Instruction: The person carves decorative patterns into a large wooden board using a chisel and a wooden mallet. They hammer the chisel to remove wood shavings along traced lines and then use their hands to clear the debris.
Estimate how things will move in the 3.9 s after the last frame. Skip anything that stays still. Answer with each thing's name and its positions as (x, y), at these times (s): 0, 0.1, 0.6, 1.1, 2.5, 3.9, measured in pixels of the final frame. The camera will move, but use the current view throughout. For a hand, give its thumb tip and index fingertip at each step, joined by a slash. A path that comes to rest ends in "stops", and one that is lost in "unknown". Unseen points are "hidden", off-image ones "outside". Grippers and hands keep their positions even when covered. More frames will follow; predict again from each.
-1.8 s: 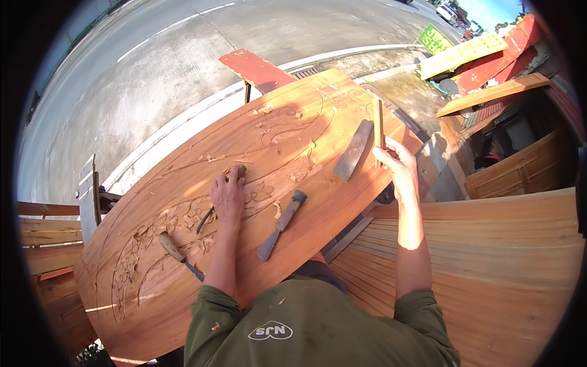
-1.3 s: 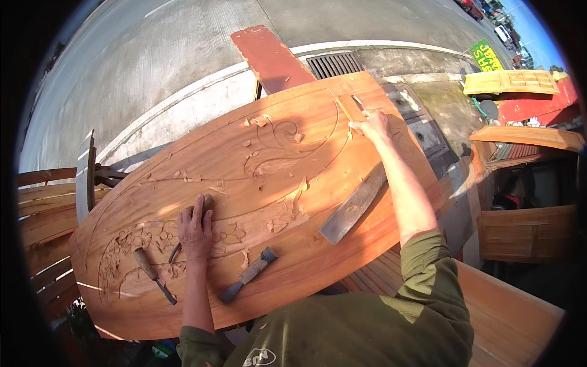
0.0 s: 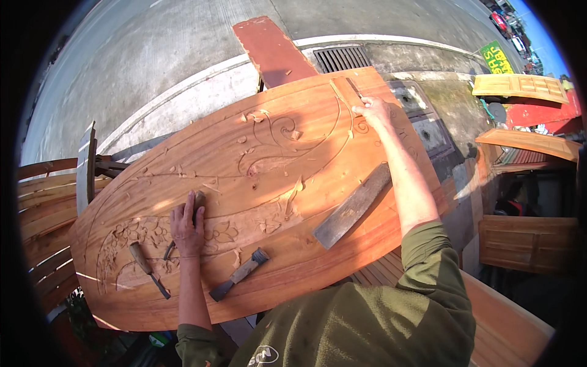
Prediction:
right hand: (351, 109)/(361, 100) (352, 108)/(362, 99) (348, 114)/(360, 97) (346, 114)/(359, 97) (346, 114)/(359, 103) (375, 108)/(376, 103)

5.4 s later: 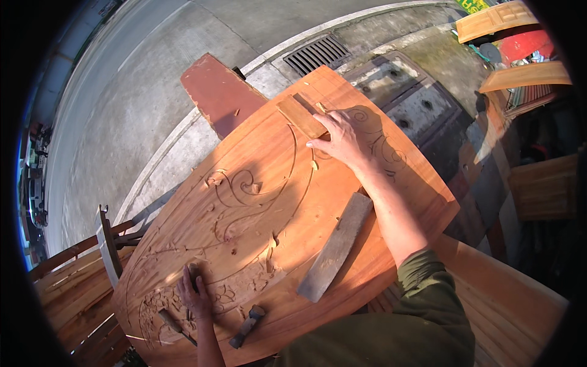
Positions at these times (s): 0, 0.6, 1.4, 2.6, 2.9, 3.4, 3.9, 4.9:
small flat wooden block: (302, 117) (319, 103) (319, 105) (318, 106) (318, 106) (335, 94) (334, 93) (288, 171)
right hand: (311, 142)/(316, 114) (326, 127)/(336, 111) (326, 120)/(340, 105) (325, 129)/(338, 105) (327, 128)/(338, 107) (343, 113)/(355, 96) (342, 107)/(359, 93) (310, 186)/(322, 162)

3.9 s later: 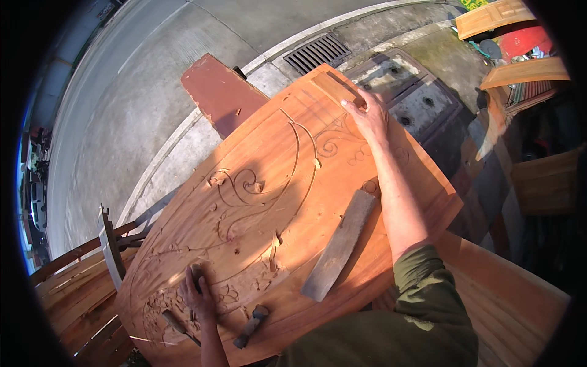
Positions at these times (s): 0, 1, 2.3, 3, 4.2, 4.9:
small flat wooden block: (336, 90) (287, 173) (219, 341) stops
narrow curved gouge with wooden handle: (194, 290) (197, 286) (219, 348) stops
left hand: (201, 279)/(187, 267) (207, 270)/(190, 263) (222, 336)/(209, 331) stops
right hand: (343, 104)/(360, 90) (312, 183)/(324, 159) (255, 330)/(238, 318) (260, 332)/(247, 317) stops

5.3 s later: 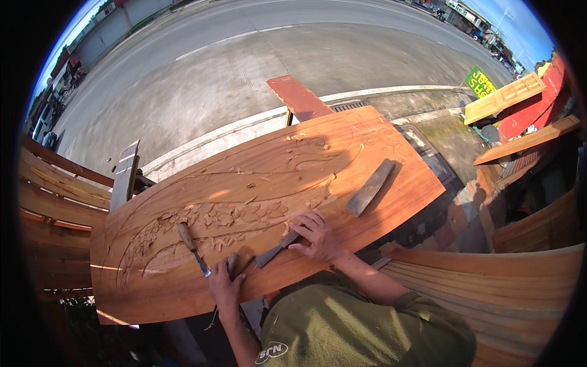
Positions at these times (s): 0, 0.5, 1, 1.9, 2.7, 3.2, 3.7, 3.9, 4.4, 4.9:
small flat wooden block: (242, 261) (243, 261) (238, 264) (235, 351) (277, 354) (275, 355) (270, 355) (270, 359) (271, 364) outside
narrow curved gouge with wooden handle: (225, 283) (228, 283) (234, 292) (252, 357) (288, 355) (286, 356) (281, 356) (281, 360) (282, 363) (292, 366)
wide flat chisel with dark-capped handle: (286, 241) (286, 241) (284, 242) (274, 238) (263, 242) (255, 242) (247, 238) (235, 244) (186, 323) outside
left hand: (243, 277)/(226, 260) (244, 275)/(230, 259) (247, 281)/(230, 267) (246, 344)/(234, 352) (281, 348)/(281, 354) (281, 349)/(281, 355) (277, 349)/(277, 356) (276, 351)/(276, 358) (275, 358)/(276, 364) (285, 362)/(289, 366)
right hand: (292, 248)/(293, 225) (296, 243)/(299, 220) (295, 253)/(291, 231) (289, 233)/(280, 222) (267, 239)/(255, 228) (254, 239)/(245, 228) (241, 238)/(236, 227) (231, 245)/(228, 234) (175, 308)/(176, 306) (170, 366)/outside

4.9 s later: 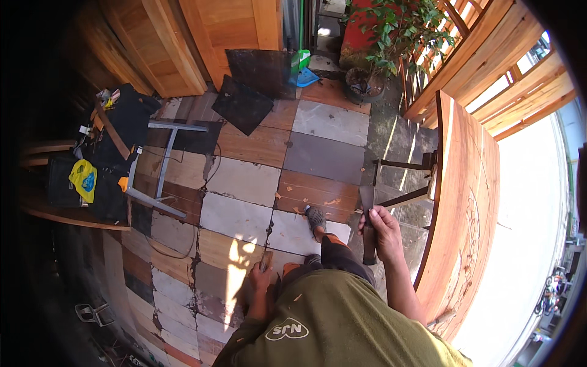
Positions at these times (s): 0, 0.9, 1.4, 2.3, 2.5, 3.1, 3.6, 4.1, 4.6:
small flat wooden block: (267, 261) (172, 179) (101, 131) (102, 114) (96, 112) hidden hidden hidden hidden
narrow curved gouge with wooden handle: (263, 269) (174, 192) (101, 140) (101, 121) (94, 126) (120, 173) (171, 215) (253, 240) (387, 277)
wide flat chisel with dark-capped handle: (369, 227) (336, 172) (293, 140) (229, 95) (190, 85) (125, 160) (158, 198) (187, 222) (226, 256)
left hand: (272, 267)/(263, 264) (182, 185)/(174, 187) (105, 129)/(104, 135) (105, 114)/(100, 122) (99, 119)/(95, 126) (128, 158)/(116, 162) (164, 195)/(148, 203) (237, 228)/(225, 240) (364, 275)/(364, 285)
right hand: (374, 211)/(365, 213) (329, 166)/(330, 171) (318, 165)/(321, 170) (222, 94)/(224, 96) (186, 83)/(187, 85) (116, 161)/(117, 170) (152, 219)/(158, 227) (189, 243)/(200, 244) (231, 277)/(240, 272)

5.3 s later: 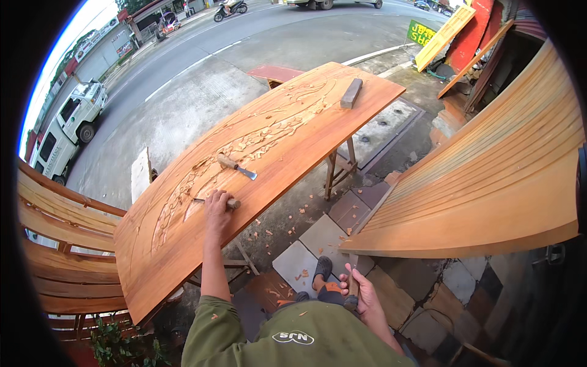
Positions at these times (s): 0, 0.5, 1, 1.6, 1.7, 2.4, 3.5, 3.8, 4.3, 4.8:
narrow curved gouge with wooden handle: (218, 202) (223, 188) (227, 184) stops
wide flat chisel with dark-capped handle: (353, 284) (361, 220) (359, 166) (320, 131) (319, 127) (342, 96) (388, 76) (397, 75) (368, 82) (361, 88)
long dark rectangular mallet block: (351, 93) (351, 93) (351, 93) (351, 93) (351, 93) (352, 95) (402, 81) (407, 74) (408, 62) (402, 85)
left hand: (231, 208)/(231, 197) (229, 195)/(228, 181) (219, 163)/(219, 168) (304, 137)/(310, 119) (319, 139)/(329, 123) (350, 102)/(341, 93) (399, 78)/(403, 69) (408, 77)/(414, 70) (371, 81)/(360, 73) (359, 82)/(351, 85)
right hand: (356, 270)/(348, 266) (365, 207)/(354, 204) (363, 156)/(355, 156) (322, 120)/(313, 126) (322, 121)/(311, 125) (435, 142)/(430, 146) (430, 85)/(417, 92) (425, 79)/(414, 87) (413, 70)/(404, 70) (407, 91)/(406, 93)

